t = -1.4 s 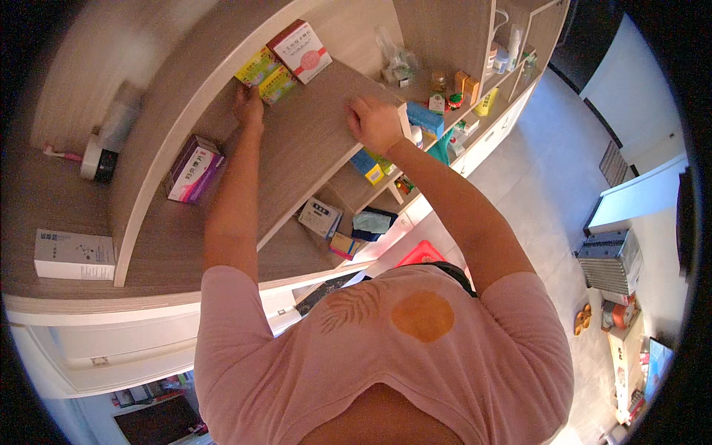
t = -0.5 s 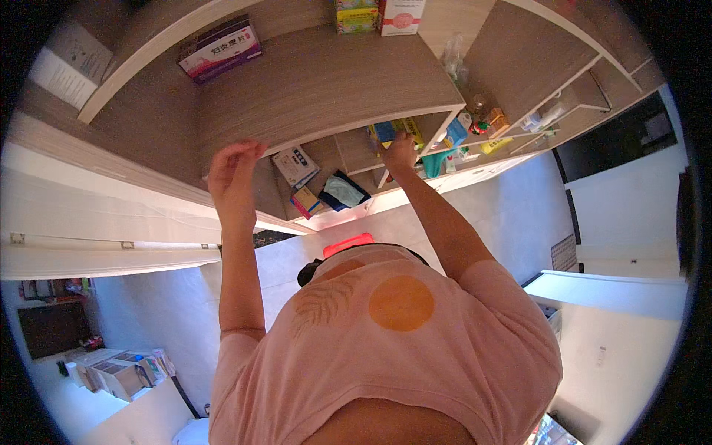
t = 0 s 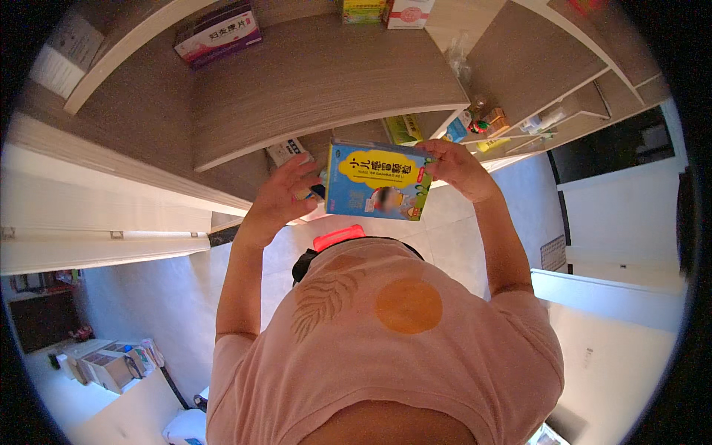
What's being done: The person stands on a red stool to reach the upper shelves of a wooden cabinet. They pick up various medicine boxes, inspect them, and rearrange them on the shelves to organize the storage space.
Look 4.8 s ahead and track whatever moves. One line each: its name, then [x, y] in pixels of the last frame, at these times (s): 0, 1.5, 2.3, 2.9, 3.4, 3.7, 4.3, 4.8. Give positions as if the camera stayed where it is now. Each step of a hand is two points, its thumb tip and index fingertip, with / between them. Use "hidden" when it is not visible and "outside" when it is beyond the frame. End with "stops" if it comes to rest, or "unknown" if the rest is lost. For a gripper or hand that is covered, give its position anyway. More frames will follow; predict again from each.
blue and yellow cartoon medicine box: [378, 181] [296, 6] [306, 1] [320, 9] stops
left hand: [314, 201]/[306, 158] [287, 11]/[274, 4] [307, 17]/[293, 4] [317, 73]/[317, 60] [236, 202]/[230, 187] [237, 249]/[227, 240] [262, 257]/[261, 251] [327, 192]/[330, 185]
right hand: [424, 168]/[412, 151] [407, 85]/[410, 77] [408, 88]/[411, 78] [410, 87]/[412, 76] [337, 121]/[330, 112] [321, 120]/[314, 114] [351, 101]/[346, 92] [411, 171]/[409, 163]

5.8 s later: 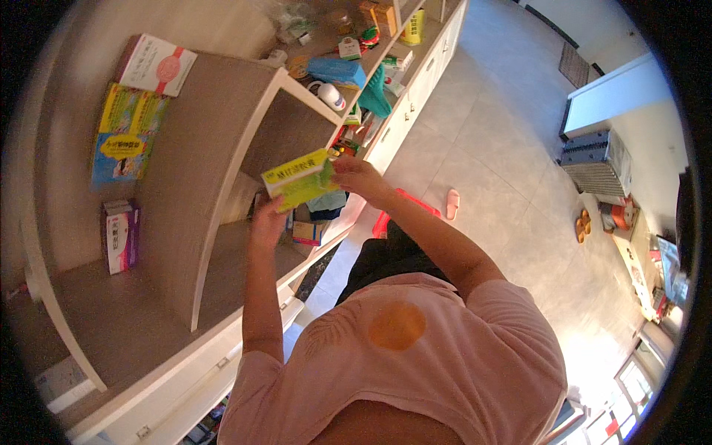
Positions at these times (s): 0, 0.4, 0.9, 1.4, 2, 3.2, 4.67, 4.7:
pair of yellow-green and white-green medicine boxes: [300, 180] [316, 226] [270, 264] [199, 263] [159, 310] [130, 302] [128, 291] [126, 289]
left hand: [279, 196]/[279, 183] [263, 234]/[279, 210] [217, 267]/[223, 238] [195, 282]/[181, 262] [160, 336]/[153, 323] [144, 309]/[141, 320] [158, 297]/[145, 299] [157, 295]/[145, 297]
right hand: [332, 177]/[331, 169] [375, 206]/[359, 182] [336, 214]/[318, 191] [248, 217]/[232, 197] [185, 261]/[177, 249] [162, 298]/[142, 282] [162, 283]/[149, 273] [161, 282]/[148, 272]

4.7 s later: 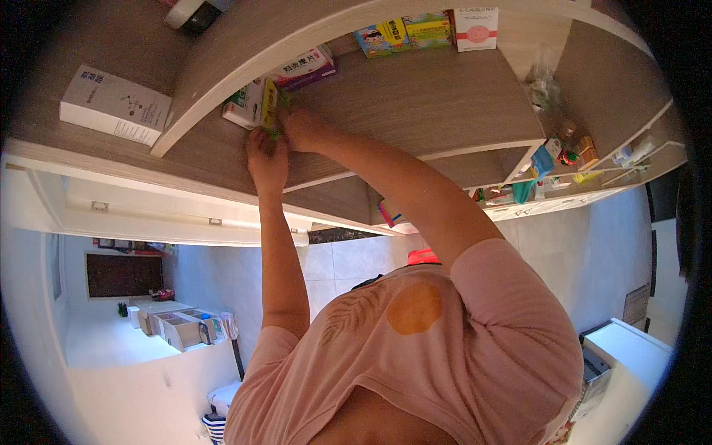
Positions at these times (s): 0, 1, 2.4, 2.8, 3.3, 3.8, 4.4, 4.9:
large green and white 999 medicine box: hidden [505, 180] [519, 260] [525, 236] [440, 170] [377, 168] [355, 157] [386, 119]
small white ointment tube: hidden hidden [523, 266] [545, 236] [466, 145] [422, 82] [475, 121] [492, 124]
left hand: [279, 138]/[263, 127] [357, 159]/[382, 130] [376, 164]/[392, 134] [477, 227]/[504, 172] [394, 183]/[398, 139] [342, 192]/[336, 157] [309, 171]/[322, 156] [347, 133]/[346, 114]
right hand: [286, 132]/[283, 114] [495, 207]/[503, 200] [519, 287]/[536, 273] [547, 277]/[567, 240] [497, 176]/[496, 117] [434, 91]/[430, 80] [468, 145]/[464, 124] [475, 130]/[468, 124]

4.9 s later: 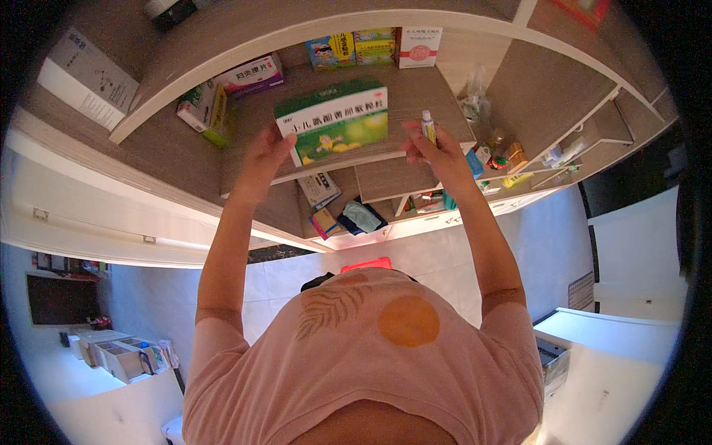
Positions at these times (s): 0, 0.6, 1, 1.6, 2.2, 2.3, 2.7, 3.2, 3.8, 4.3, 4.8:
blue and yellow cartoon medicine box: [330, 51] [330, 51] [330, 51] [330, 51] [330, 51] [330, 51] [330, 51] [330, 51] [302, 36] [287, 67] [269, 109]
large green and white 999 medicine box: [334, 122] [334, 92] [335, 98] [351, 125] [352, 124] [342, 114] [309, 87] [331, 75] [331, 75] [321, 72] [320, 78]
small white ointment tube: [428, 129] [420, 112] [417, 108] [434, 115] [418, 122] [407, 110] [413, 110] [420, 108] [413, 110] hidden hidden
left hand: [294, 136]/[293, 120] [302, 118]/[286, 87] [296, 118]/[290, 101] [285, 130]/[295, 123] [300, 150]/[295, 119] [302, 137]/[295, 111] [273, 102]/[265, 88] [275, 48]/[261, 36] [255, 36]/[250, 22] [235, 40]/[228, 32] [224, 48]/[238, 40]
right hand: [413, 134]/[406, 130] [407, 114]/[399, 109] [401, 111]/[397, 104] [412, 117]/[403, 107] [389, 133]/[395, 118] [382, 121]/[390, 108] [400, 110]/[402, 110] [405, 110]/[405, 112] [398, 116]/[397, 111] [324, 82]/[309, 54] [329, 94]/[310, 70]

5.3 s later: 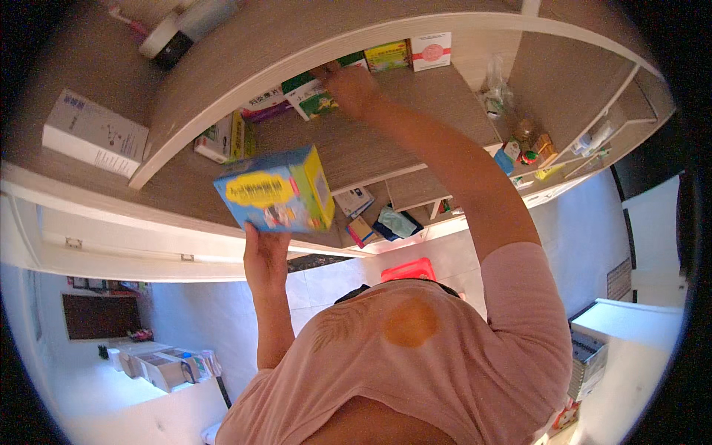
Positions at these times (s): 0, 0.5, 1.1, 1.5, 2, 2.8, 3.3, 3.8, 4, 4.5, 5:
blue and yellow cartoon medicine box: [275, 191] [280, 248] [319, 64] [316, 36] [327, 37] stops
large green and white 999 medicine box: [320, 89] [320, 77] [330, 71] stops
small white ointment tube: hidden hidden [447, 128] [461, 138] [468, 139] [469, 134] [471, 113] [444, 114] [444, 113] [452, 106] [450, 102]
left hand: [245, 224]/[254, 201] [252, 275]/[260, 250] [265, 70]/[253, 58] [273, 33]/[260, 23] [270, 50]/[260, 40] [265, 98]/[256, 70] [316, 210]/[327, 204] [298, 255]/[305, 248] [271, 255]/[270, 247] [265, 237]/[224, 237] [261, 248]/[244, 248]
right hand: [332, 84]/[314, 65] [324, 62]/[313, 43] [436, 130]/[439, 118] [448, 137]/[454, 135] [455, 137]/[457, 133] [453, 136]/[454, 135] [470, 123]/[470, 111] [452, 109]/[449, 100] [451, 116]/[447, 103] [453, 113]/[456, 100] [453, 111]/[456, 99]

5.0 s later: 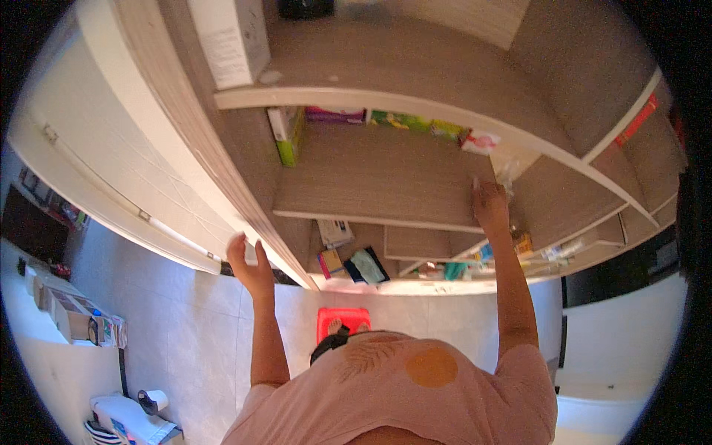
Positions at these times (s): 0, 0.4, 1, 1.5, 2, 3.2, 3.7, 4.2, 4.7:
stack of flat white and blue medicine boxes: [335, 231] [335, 231] [335, 231] [335, 231] [335, 231] [343, 224] [336, 279] [280, 188] [275, 179]
left hand: [257, 243]/[239, 235] [252, 266]/[254, 267] [277, 296]/[270, 287] [307, 269]/[303, 265] [307, 264]/[306, 264] [329, 213]/[333, 214] [319, 295]/[317, 280] [285, 221]/[253, 209] [286, 221]/[251, 219]
right hand: [475, 191]/[480, 183] [455, 199]/[455, 189] [432, 222]/[422, 200] [432, 220]/[423, 199] [433, 223]/[421, 202] [430, 222]/[421, 203] [388, 283]/[388, 249] [290, 192]/[287, 164] [291, 179]/[285, 163]

